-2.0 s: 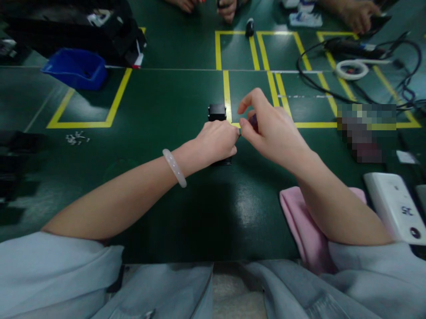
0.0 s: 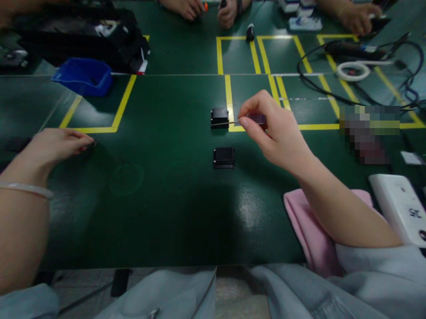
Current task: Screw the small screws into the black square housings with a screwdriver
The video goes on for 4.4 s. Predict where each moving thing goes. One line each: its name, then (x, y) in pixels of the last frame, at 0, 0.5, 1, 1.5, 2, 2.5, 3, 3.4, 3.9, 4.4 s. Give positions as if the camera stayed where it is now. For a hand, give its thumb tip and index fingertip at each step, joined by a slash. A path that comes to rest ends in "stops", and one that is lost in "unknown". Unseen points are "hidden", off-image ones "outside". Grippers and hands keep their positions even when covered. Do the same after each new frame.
small screwdriver with purple handle: (248, 121) (241, 113) (247, 120) (251, 113) (259, 110) (255, 125) (250, 134) (248, 135) (247, 136) (247, 142)
left hand: (96, 139)/(89, 143) (195, 156)/(200, 138) (220, 162)/(237, 156) (213, 151)/(230, 145) (208, 149)/(231, 154) (216, 162)/(215, 149) (224, 164)/(221, 150) (224, 163)/(221, 151) (226, 164)/(223, 151) (228, 163)/(224, 151)
right hand: (242, 122)/(241, 122) (245, 114)/(235, 120) (243, 126)/(236, 120) (246, 120)/(242, 116) (259, 110)/(252, 112) (255, 116)/(250, 127) (238, 133)/(244, 138) (237, 137)/(242, 142) (236, 138)/(238, 137) (233, 142)/(245, 148)

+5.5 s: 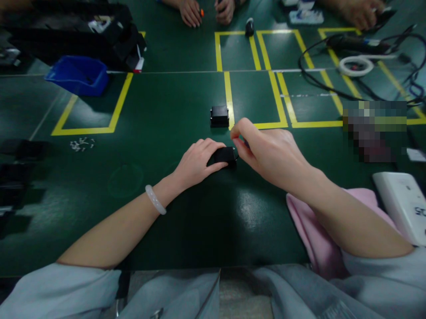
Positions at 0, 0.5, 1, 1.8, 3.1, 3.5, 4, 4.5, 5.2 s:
small screwdriver with purple handle: (242, 141) (246, 140) (243, 141) (242, 151) (247, 138) (249, 138) (245, 142) (245, 141) (238, 155)
right hand: (237, 141)/(234, 138) (238, 136)/(239, 133) (240, 144)/(234, 139) (241, 142)/(234, 137) (235, 135)/(241, 131) (242, 134)/(239, 127) (239, 142)/(233, 137) (234, 138)/(234, 135) (242, 125)/(251, 162)

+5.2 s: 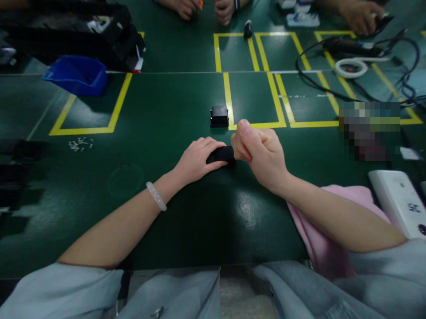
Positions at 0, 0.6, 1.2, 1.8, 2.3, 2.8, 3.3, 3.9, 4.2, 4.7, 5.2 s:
small screwdriver with purple handle: (238, 153) (237, 153) (239, 153) (240, 147) (241, 144) (241, 142) (238, 142) (239, 143) (243, 139) stops
right hand: (242, 123)/(251, 160) (228, 118)/(248, 151) (225, 109)/(220, 132) (232, 121)/(232, 120) (238, 137)/(231, 128) (229, 132)/(234, 128) (237, 144)/(228, 137) (236, 142)/(228, 135) (231, 134)/(234, 128) (235, 142)/(231, 136) (239, 140)/(233, 135)

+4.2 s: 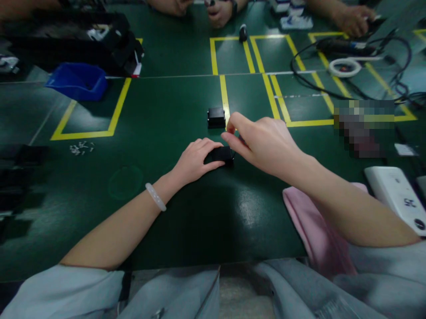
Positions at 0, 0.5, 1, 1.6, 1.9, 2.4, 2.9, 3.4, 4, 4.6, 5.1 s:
right hand: (226, 134)/(229, 128) (231, 142)/(227, 136) (234, 140)/(229, 135) (236, 135)/(233, 130) (237, 139)/(230, 129) (236, 139)/(235, 134) (236, 137)/(233, 133) (235, 140)/(232, 137) (238, 140)/(231, 136) (236, 136)/(231, 130) (231, 141)/(233, 137)

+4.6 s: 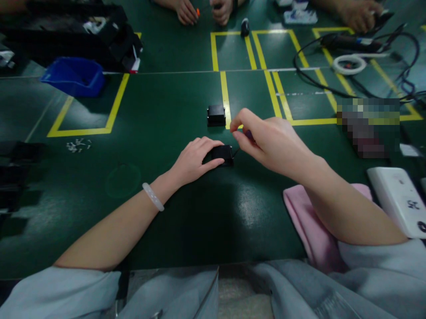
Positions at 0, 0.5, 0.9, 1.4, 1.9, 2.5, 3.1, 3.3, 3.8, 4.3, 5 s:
right hand: (236, 135)/(232, 129) (231, 140)/(234, 135) (238, 137)/(232, 128) (237, 139)/(232, 129) (238, 138)/(233, 129) (240, 135)/(235, 129) (239, 134)/(235, 128) (238, 134)/(237, 130) (237, 140)/(233, 134) (233, 140)/(236, 136) (234, 137)/(234, 133)

